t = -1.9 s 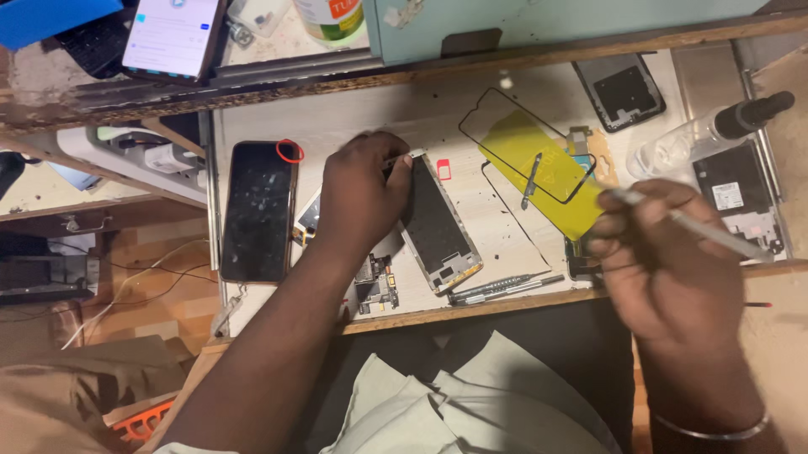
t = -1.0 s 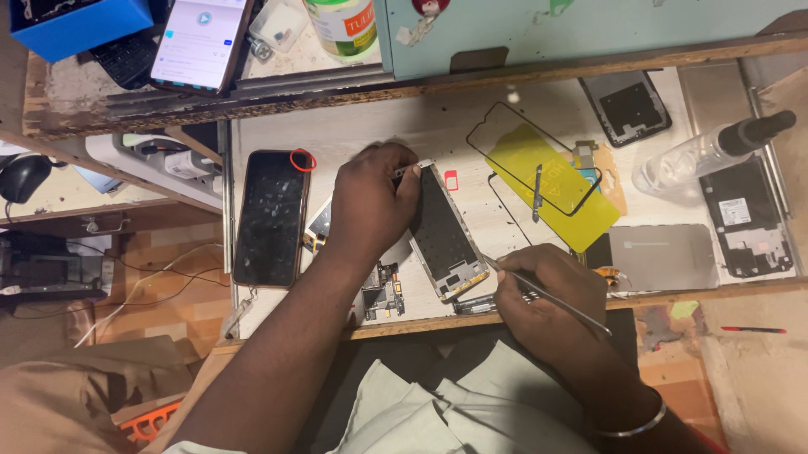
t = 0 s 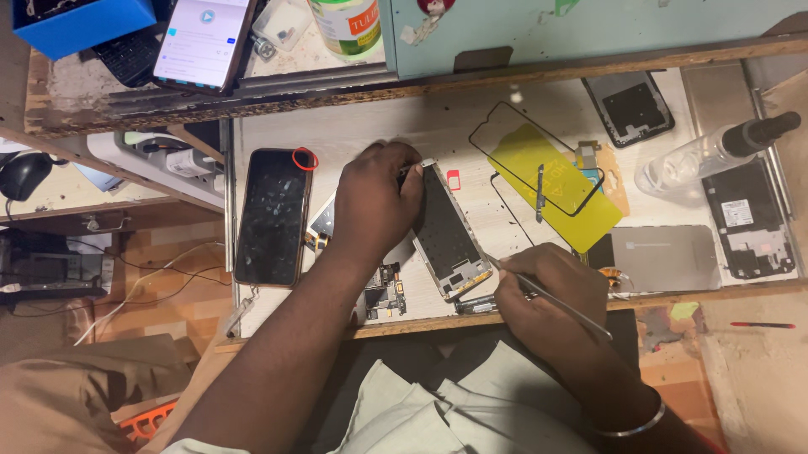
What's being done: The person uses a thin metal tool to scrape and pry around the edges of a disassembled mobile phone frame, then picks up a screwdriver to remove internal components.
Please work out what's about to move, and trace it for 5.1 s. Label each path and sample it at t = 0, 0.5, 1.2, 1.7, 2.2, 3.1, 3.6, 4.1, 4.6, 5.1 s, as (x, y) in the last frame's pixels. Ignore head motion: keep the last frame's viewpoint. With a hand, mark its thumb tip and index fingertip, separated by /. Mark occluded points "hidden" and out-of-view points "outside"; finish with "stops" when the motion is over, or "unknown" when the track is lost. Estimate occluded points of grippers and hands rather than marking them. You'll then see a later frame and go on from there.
right hand: (503, 269)/(507, 263) (507, 272)/(512, 269) (506, 274)/(509, 269) (512, 281)/(514, 279) (502, 273)/(507, 268) stops

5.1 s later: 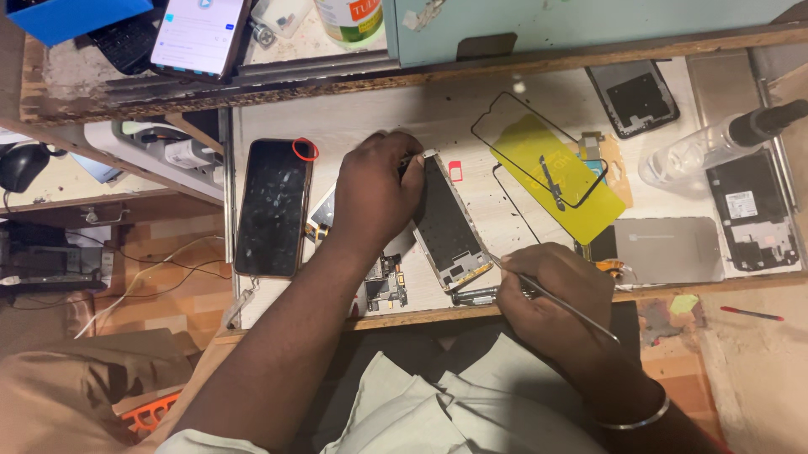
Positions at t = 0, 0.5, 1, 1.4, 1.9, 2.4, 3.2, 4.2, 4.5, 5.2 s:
thin metal tweezers: (555, 299) (552, 293) (531, 281) (538, 240) (498, 209) (495, 208) (498, 209) (513, 225) (525, 230) (528, 232)
right hand: (505, 269)/(509, 262) (504, 269)/(507, 266) (493, 257)/(494, 245) (494, 221)/(503, 205) (468, 197)/(471, 183) (467, 195)/(466, 176) (470, 196)/(470, 180) (479, 211)/(478, 202) (488, 213)/(485, 206) (487, 212)/(487, 204)

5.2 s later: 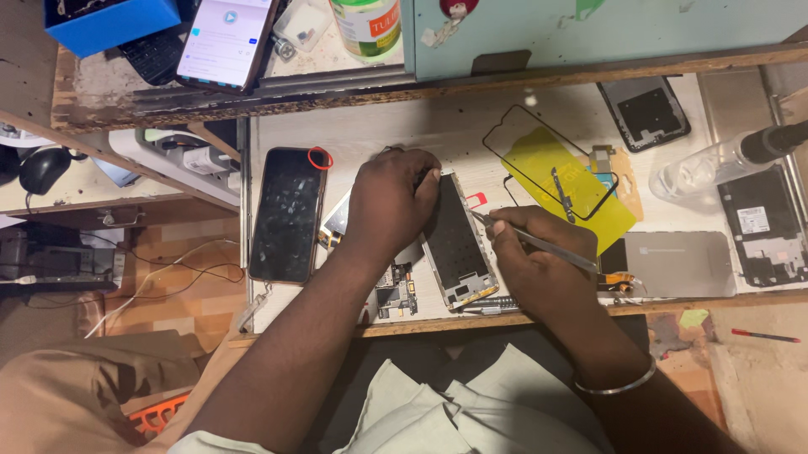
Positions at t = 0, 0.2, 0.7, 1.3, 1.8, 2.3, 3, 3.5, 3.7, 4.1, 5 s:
white phone frame with black panel: (456, 242) (454, 242) (454, 242) (456, 243) (455, 241) (454, 239) (471, 215) (448, 169) (450, 160) (443, 138) (425, 195)
thin metal tweezers: (535, 242) (535, 244) (536, 259) (547, 290) (537, 273) (501, 203) (551, 193) (574, 189) (573, 189) stops
left hand: (433, 172)/(433, 169) (433, 172)/(432, 169) (433, 172)/(432, 172) (433, 173)/(432, 172) (432, 173)/(432, 170) (431, 171)/(432, 169) (443, 188)/(445, 131) (417, 170)/(416, 139) (425, 170)/(427, 138) (418, 154)/(419, 123) (398, 144)/(405, 135)
right hand: (496, 222)/(495, 214) (495, 223)/(495, 217) (498, 238)/(498, 232) (509, 270)/(507, 265) (502, 257)/(501, 250) (471, 195)/(468, 184) (496, 182)/(515, 142) (543, 159)/(544, 136) (544, 160)/(542, 137) (540, 160)/(538, 139) (539, 162)/(530, 141)

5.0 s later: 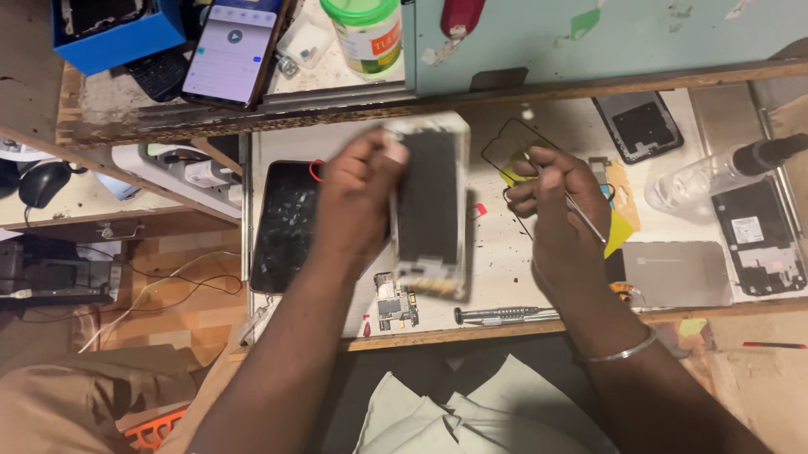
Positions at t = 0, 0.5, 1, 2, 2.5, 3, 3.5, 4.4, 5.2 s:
white phone frame with black panel: (429, 206) (481, 188) (472, 241) (472, 250) stops
thin metal tweezers: (569, 203) (603, 195) (598, 244) (589, 300) (589, 298) (584, 296) (581, 306) (605, 309) (601, 307)
left hand: (404, 156)/(410, 147) (407, 150)/(430, 148) (435, 194)/(436, 169) (442, 196)/(435, 177) (440, 194)/(429, 175) (441, 196)/(427, 184) stops
right hand: (542, 175)/(533, 154) (545, 173)/(569, 148) (556, 211)/(567, 194) (549, 277)/(552, 268) (548, 276)/(552, 266) (542, 275)/(547, 265) (541, 283)/(541, 271) (554, 287)/(557, 280) (556, 287)/(559, 278)

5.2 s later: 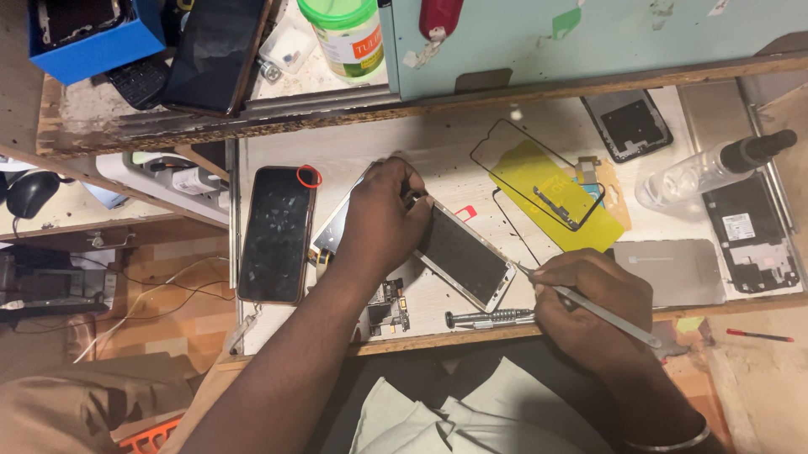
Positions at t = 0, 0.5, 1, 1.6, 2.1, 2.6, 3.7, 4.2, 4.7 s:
thin metal tweezers: (586, 304) (584, 302) (582, 296) (572, 292) (537, 268) (540, 250) (566, 290) (530, 258) (537, 243)
right hand: (541, 286)/(544, 277) (540, 283)/(543, 276) (536, 280)/(538, 269) (525, 272)/(527, 258) (491, 251)/(493, 238) (493, 240)/(498, 228) (515, 269)/(521, 259) (484, 242)/(488, 238) (491, 232)/(494, 221)

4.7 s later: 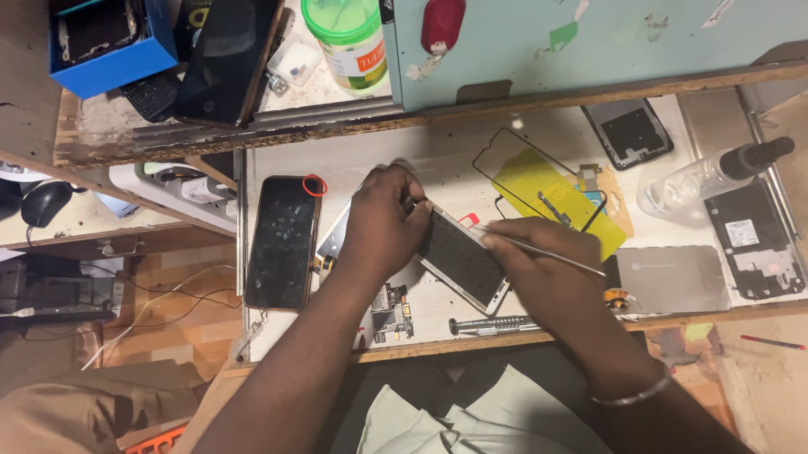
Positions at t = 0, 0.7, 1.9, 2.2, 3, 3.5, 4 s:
thin metal tweezers: (539, 251) (564, 303) (569, 292) (566, 288) (557, 272) (561, 307) (562, 307)
right hand: (493, 240)/(496, 229) (529, 288)/(536, 275) (530, 276)/(540, 270) (524, 273)/(534, 267) (516, 264)/(525, 251) (521, 294)/(526, 277) (523, 297)/(529, 279)

